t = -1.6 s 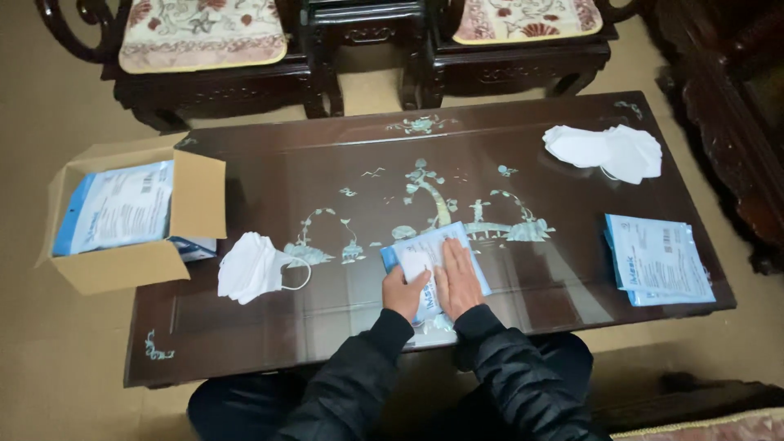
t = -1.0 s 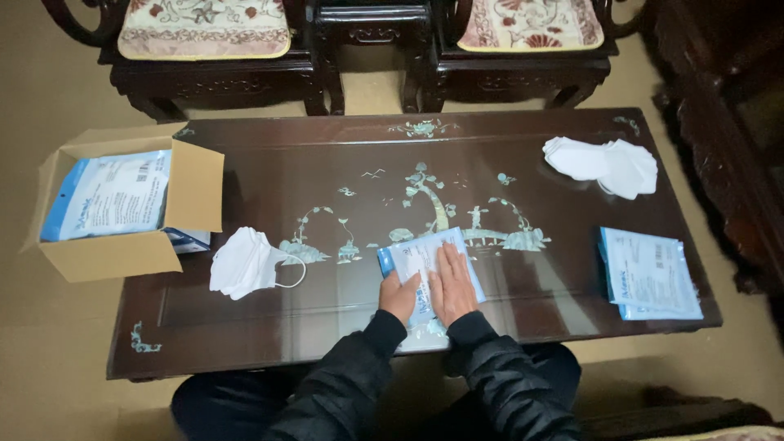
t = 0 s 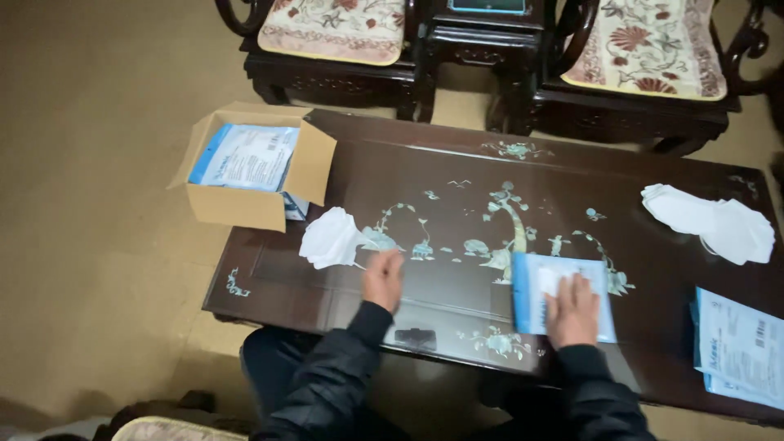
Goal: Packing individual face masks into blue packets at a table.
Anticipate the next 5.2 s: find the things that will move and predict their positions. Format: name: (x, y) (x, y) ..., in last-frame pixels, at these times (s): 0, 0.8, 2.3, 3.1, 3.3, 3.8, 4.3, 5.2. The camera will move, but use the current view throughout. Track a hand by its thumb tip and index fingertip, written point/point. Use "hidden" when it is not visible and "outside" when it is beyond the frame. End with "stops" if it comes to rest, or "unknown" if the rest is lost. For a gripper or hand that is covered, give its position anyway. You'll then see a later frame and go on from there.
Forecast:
blue mask packet: (564, 296) (579, 297) (579, 297) (579, 297) (579, 297) (579, 297) (579, 296) (502, 287)
white folded face mask: (332, 238) (331, 236) (461, 263) (467, 258) (467, 256) (460, 282) (457, 279) (461, 289)
left hand: (400, 260)/(397, 254) (319, 246)/(303, 232) (443, 269)/(441, 262) (460, 274)/(455, 272) (458, 276)/(457, 273) (442, 253)/(453, 260) (458, 270)/(453, 268) (463, 284)/(455, 281)
right hand: (545, 296)/(561, 276) (564, 293)/(581, 278) (548, 284)/(567, 271) (472, 277)/(472, 279) (473, 278)/(473, 278) (476, 276)/(481, 271) (537, 292)/(562, 283) (478, 297)/(483, 300)

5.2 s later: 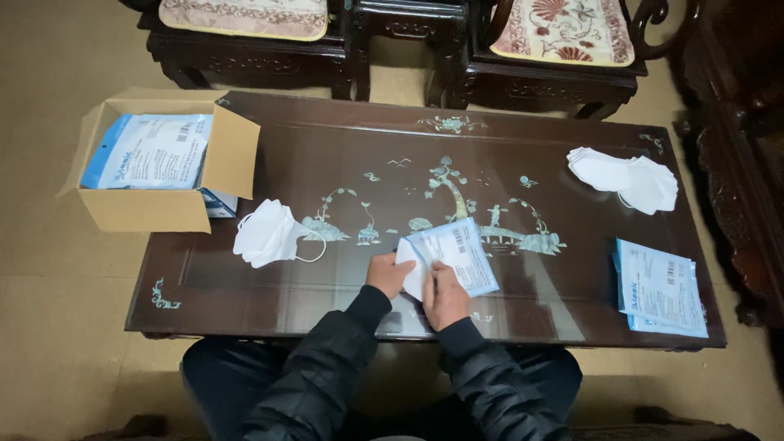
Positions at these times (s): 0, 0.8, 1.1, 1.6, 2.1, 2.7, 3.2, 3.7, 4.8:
blue mask packet: (451, 261) (442, 269) (441, 266) (441, 266) (443, 266) (527, 260) stops
white folded face mask: (267, 233) (267, 233) (267, 233) (267, 233) (267, 233) (267, 233) (267, 233) (266, 230) (414, 247)
left hand: (414, 263)/(406, 261) (423, 242)/(424, 254) (445, 258)/(433, 260) (434, 264)/(428, 264) (428, 265)/(420, 276) (356, 254)/(356, 248) (260, 236)/(237, 229) (259, 240)/(234, 227) (400, 250)/(399, 253)
right hand: (429, 274)/(434, 276) (446, 265)/(458, 241) (443, 267)/(454, 240) (440, 267)/(450, 241) (435, 268)/(446, 243) (516, 254)/(528, 239) (521, 253)/(533, 240) (519, 252)/(532, 239) (429, 253)/(431, 247)

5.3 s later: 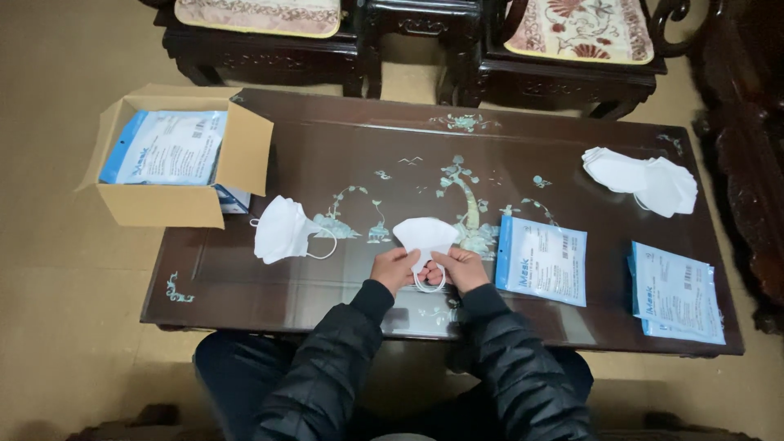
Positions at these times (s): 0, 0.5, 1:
white folded face mask: (425, 236) (422, 254) (417, 258)
right hand: (427, 256)/(427, 258) (437, 256)/(434, 255) (443, 251)/(447, 244)

